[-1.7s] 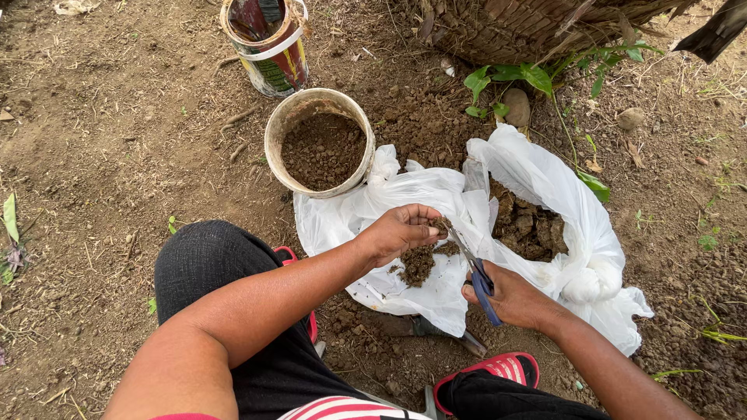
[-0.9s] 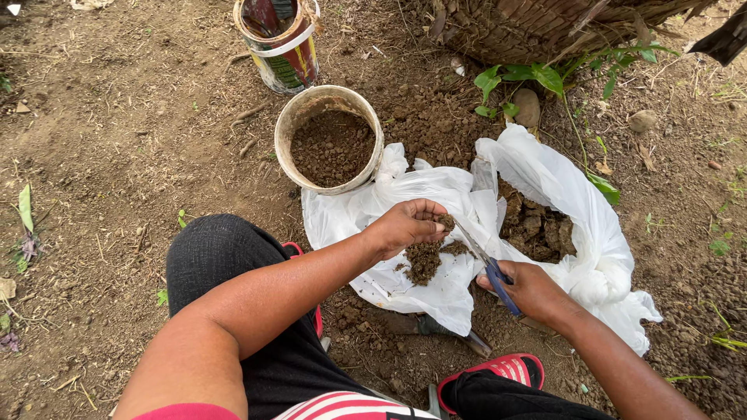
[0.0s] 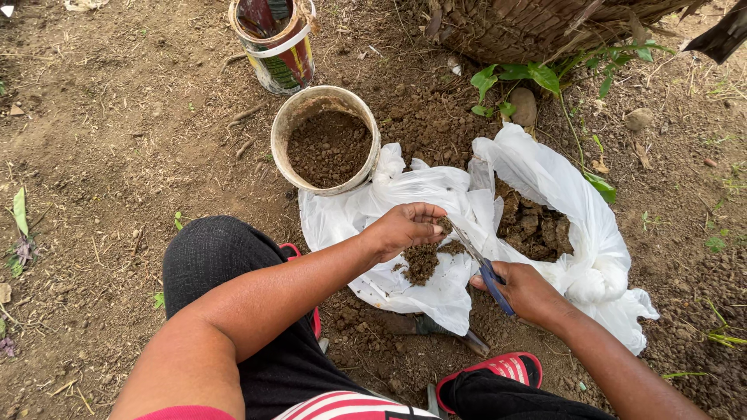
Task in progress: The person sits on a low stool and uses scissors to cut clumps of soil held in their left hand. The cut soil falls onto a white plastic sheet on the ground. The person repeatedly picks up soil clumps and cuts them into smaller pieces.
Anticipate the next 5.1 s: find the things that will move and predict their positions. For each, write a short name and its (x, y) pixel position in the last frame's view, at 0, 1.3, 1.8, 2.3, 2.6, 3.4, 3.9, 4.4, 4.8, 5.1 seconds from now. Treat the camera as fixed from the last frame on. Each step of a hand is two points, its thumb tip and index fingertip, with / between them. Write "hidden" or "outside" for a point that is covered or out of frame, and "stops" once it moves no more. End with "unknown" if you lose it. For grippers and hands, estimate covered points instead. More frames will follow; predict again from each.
right hand: (473, 282)/(480, 288) (473, 279)/(481, 296) (468, 287)/(474, 292) (474, 281)/(481, 297) (477, 281)/(484, 294) (469, 277)/(492, 287) (467, 285)/(490, 277) (473, 278)/(482, 287) (465, 285)/(487, 264) (468, 280)/(494, 275)

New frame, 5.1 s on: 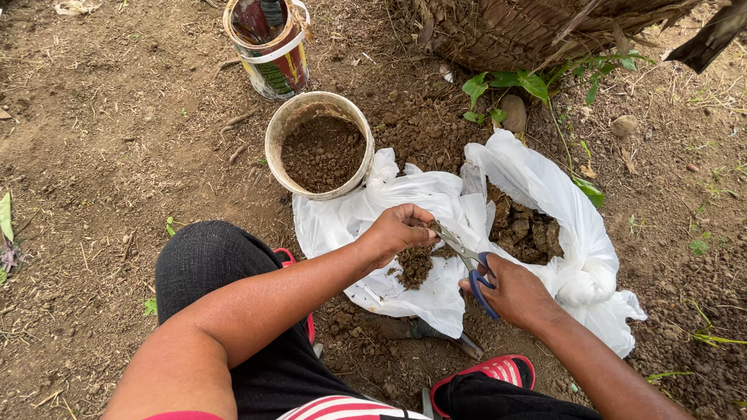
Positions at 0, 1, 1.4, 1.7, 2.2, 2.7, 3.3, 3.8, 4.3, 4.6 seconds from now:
right hand: (460, 284)/(486, 279) (463, 285)/(474, 291) (466, 283)/(468, 292) (462, 290)/(466, 284) (464, 283)/(469, 298) (460, 284)/(482, 276) (463, 282)/(488, 285) (467, 291)/(491, 289) (463, 284)/(474, 289) (464, 287)/(469, 291)

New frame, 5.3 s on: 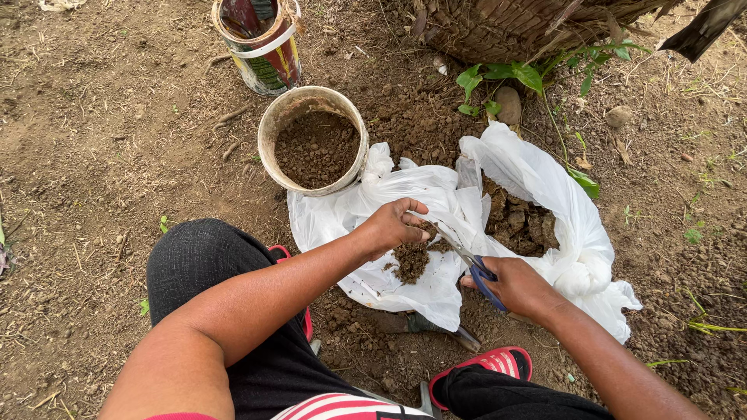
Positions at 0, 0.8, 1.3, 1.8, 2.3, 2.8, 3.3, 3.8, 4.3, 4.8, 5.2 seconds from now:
left hand: (425, 239)/(426, 215) (424, 235)/(425, 209) (423, 231)/(427, 208) (426, 240)/(428, 211) (425, 237)/(427, 210) (424, 225)/(424, 208) stops
right hand: (463, 282)/(478, 284) (462, 278)/(486, 267) (465, 286)/(484, 281) (459, 291)/(479, 280) (466, 280)/(479, 282) (461, 279)/(483, 268) (462, 275)/(472, 280) (452, 284)/(459, 287) (461, 275)/(467, 294) (450, 290)/(454, 290) (450, 282)/(452, 295)

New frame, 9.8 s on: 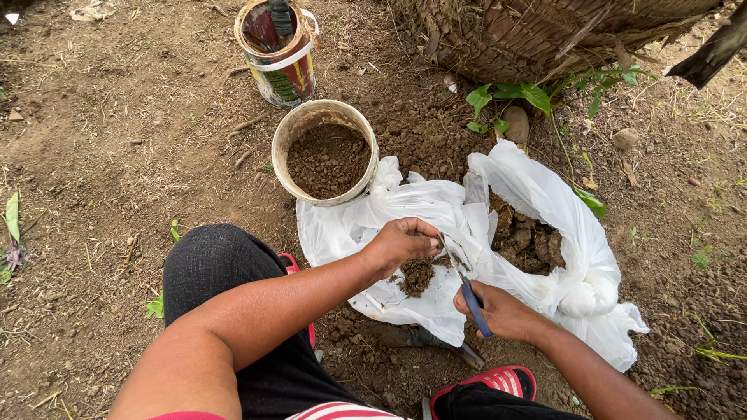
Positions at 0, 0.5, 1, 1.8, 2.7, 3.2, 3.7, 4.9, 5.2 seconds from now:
left hand: (434, 240)/(436, 235) (430, 236)/(431, 232) (429, 233)/(429, 229) (427, 233)/(430, 229) (428, 236)/(423, 230) (428, 234)/(427, 230) (424, 235)/(423, 230) (430, 232)/(434, 225) (431, 256)/(426, 249)
right hand: (453, 300)/(460, 308) (458, 290)/(458, 306) (447, 299)/(469, 295) (454, 299)/(471, 303) (453, 298)/(461, 305) (448, 298)/(469, 298) (454, 294)/(476, 312) (461, 303)/(480, 301) (461, 318)/(490, 310)

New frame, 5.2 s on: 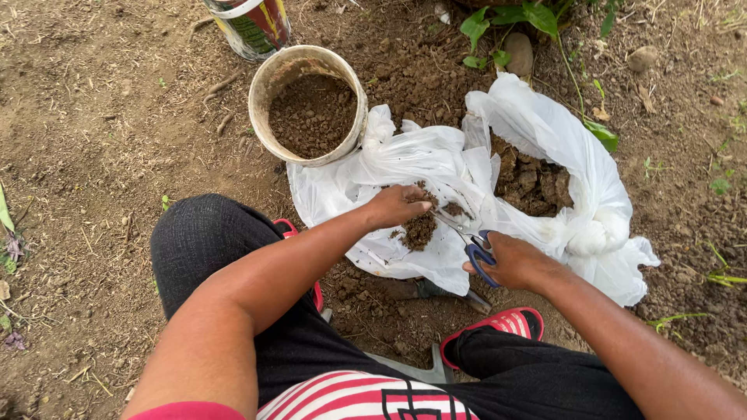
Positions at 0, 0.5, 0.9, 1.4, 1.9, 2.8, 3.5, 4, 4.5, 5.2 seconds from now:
blue-handled scissors: (469, 241) (478, 227) (471, 211) (462, 209) (451, 221) (442, 224) (437, 226) (437, 228) stops
small brown soil clump: hidden hidden hidden hidden hidden (411, 202) (425, 194) (420, 192) stops
left hand: (427, 207)/(422, 200) (402, 227)/(413, 202) (396, 230)/(415, 206) (390, 220)/(414, 203) (395, 227)/(420, 207) (409, 212)/(414, 206) (423, 195)/(431, 188) (417, 192)/(421, 186) stops
right hand: (462, 266)/(491, 256) (476, 251)/(504, 233) (472, 235)/(497, 213) (457, 227)/(484, 207) (442, 236)/(470, 222) (433, 239)/(461, 229) (422, 244)/(447, 244) (425, 240)/(445, 248) (418, 243)/(441, 243) (423, 240)/(427, 251)

